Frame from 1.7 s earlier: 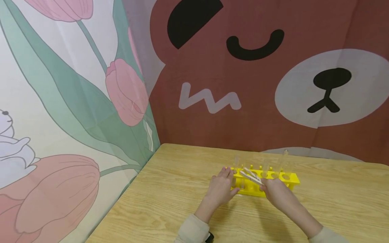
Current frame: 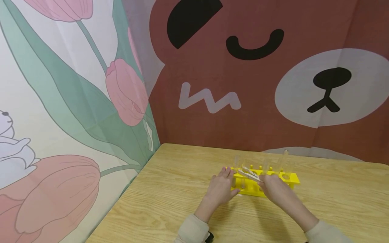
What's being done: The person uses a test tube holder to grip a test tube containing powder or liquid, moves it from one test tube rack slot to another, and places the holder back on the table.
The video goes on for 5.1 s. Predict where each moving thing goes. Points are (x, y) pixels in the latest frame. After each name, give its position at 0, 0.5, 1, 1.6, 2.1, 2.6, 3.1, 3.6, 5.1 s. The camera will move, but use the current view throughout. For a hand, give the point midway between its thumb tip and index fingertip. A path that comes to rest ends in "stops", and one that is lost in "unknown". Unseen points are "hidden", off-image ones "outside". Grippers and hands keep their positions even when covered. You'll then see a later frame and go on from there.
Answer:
right hand: (261, 187) (261, 188) (260, 186) (257, 186) (256, 182) (254, 190) stops

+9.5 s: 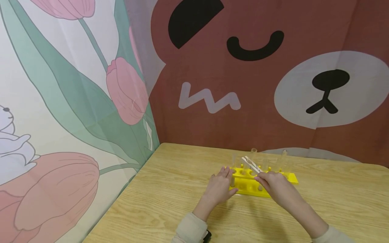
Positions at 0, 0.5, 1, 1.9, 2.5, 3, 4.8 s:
white test tube holder clamp: (254, 167) (255, 166) (257, 165) (258, 164) (259, 163) (261, 162) hidden
clear glass test tube: (249, 163) (250, 162) (251, 161) (252, 160) (254, 159) (255, 158) hidden

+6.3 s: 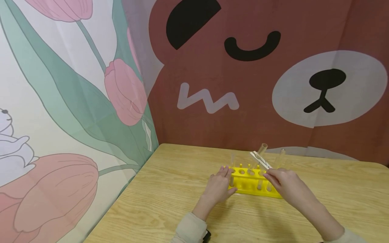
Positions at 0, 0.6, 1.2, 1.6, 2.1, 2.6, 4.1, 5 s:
white test tube holder clamp: (263, 162) (262, 163) (261, 164) (259, 165) (259, 165) (258, 166) stops
clear glass test tube: (257, 159) (257, 160) (255, 161) (254, 162) (254, 163) (253, 164) stops
right hand: (266, 178) (266, 180) (265, 181) (264, 181) (264, 183) (263, 184) stops

